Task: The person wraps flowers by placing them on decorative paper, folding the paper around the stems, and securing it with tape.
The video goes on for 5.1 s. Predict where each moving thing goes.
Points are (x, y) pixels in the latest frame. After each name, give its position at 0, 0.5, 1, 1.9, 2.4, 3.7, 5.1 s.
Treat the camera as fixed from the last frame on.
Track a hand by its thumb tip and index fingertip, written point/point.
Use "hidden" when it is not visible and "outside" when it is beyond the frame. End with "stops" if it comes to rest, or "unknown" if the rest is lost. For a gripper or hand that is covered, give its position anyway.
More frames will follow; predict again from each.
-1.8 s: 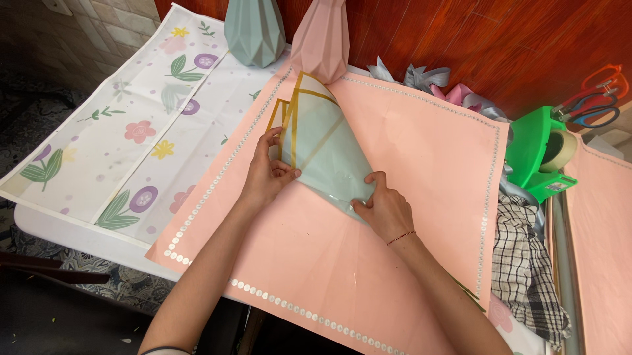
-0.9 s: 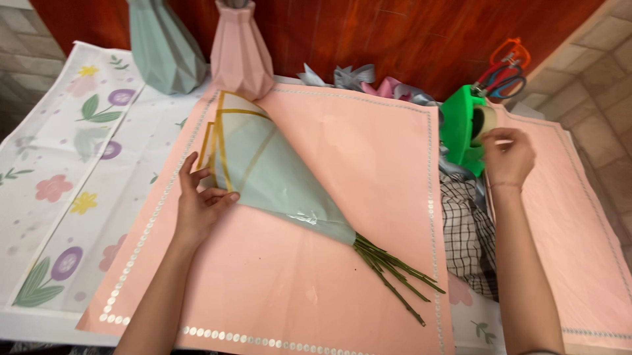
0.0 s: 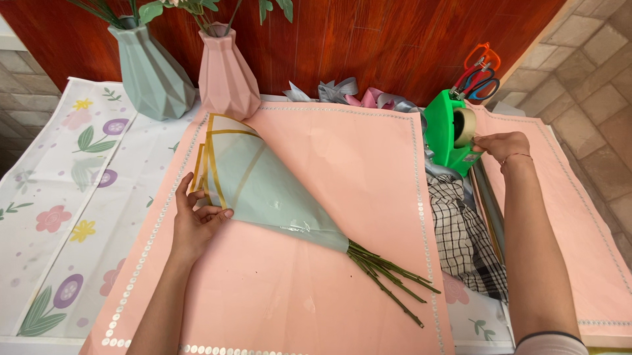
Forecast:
flower bouquet in pale green gold-trimmed paper: (272, 191) (270, 189) (269, 191) (256, 178) (257, 179) (253, 173) (264, 184)
left hand: (229, 214)/(192, 175) (230, 212)/(192, 174) (230, 211)/(193, 174) (227, 208)/(190, 172) (226, 209)/(192, 175) (228, 205)/(197, 172) (211, 201)/(190, 175)
right hand: (472, 137)/(475, 140) (472, 153)/(472, 151) (476, 151)/(476, 151) (248, 222)/(240, 206) (250, 215)/(241, 199) (260, 219)/(267, 192) (340, 247)/(352, 221)

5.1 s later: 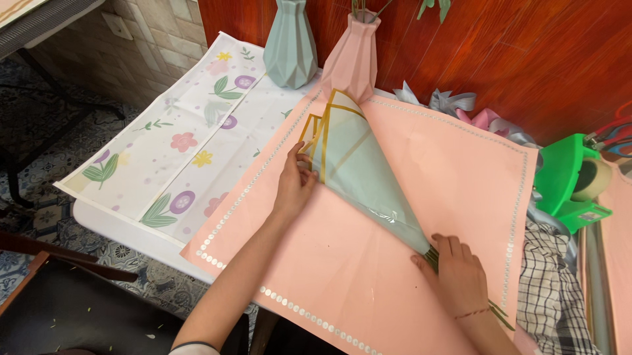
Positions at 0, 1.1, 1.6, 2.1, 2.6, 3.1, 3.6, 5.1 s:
flower bouquet in pale green gold-trimmed paper: (363, 173) (330, 173) (336, 184) (341, 181) (364, 167) (361, 164) (365, 167) (280, 146)
left hand: (312, 173)/(303, 144) (359, 206)/(357, 169) (358, 206)/(354, 170) (377, 212)/(364, 174) (404, 200)/(401, 159) (398, 198)/(402, 163) (402, 207)/(415, 190) (367, 172)/(363, 152)
right hand: (416, 259)/(435, 238) (413, 246)/(412, 254) (416, 245)/(421, 230) (445, 210)/(446, 197) (450, 170)/(447, 155) (423, 184)/(414, 153) (438, 181)/(429, 157) (479, 119)/(478, 115)

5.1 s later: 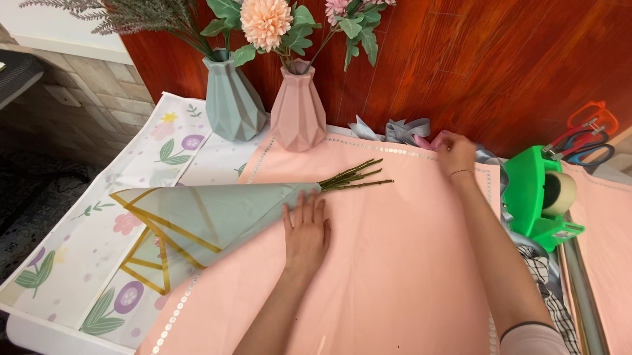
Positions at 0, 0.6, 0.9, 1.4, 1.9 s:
silver-gray satin ribbon: hidden (427, 122) (513, 59) (400, 252) (359, 235)
left hand: (328, 222)/(321, 201) (330, 223)/(336, 217) (335, 223)/(341, 216) (353, 225)/(386, 236) (342, 219)/(345, 203)
right hand: (437, 143)/(435, 138) (443, 108)/(445, 113) (533, 42)/(531, 60) (366, 264)/(378, 273) (371, 255)/(374, 251)

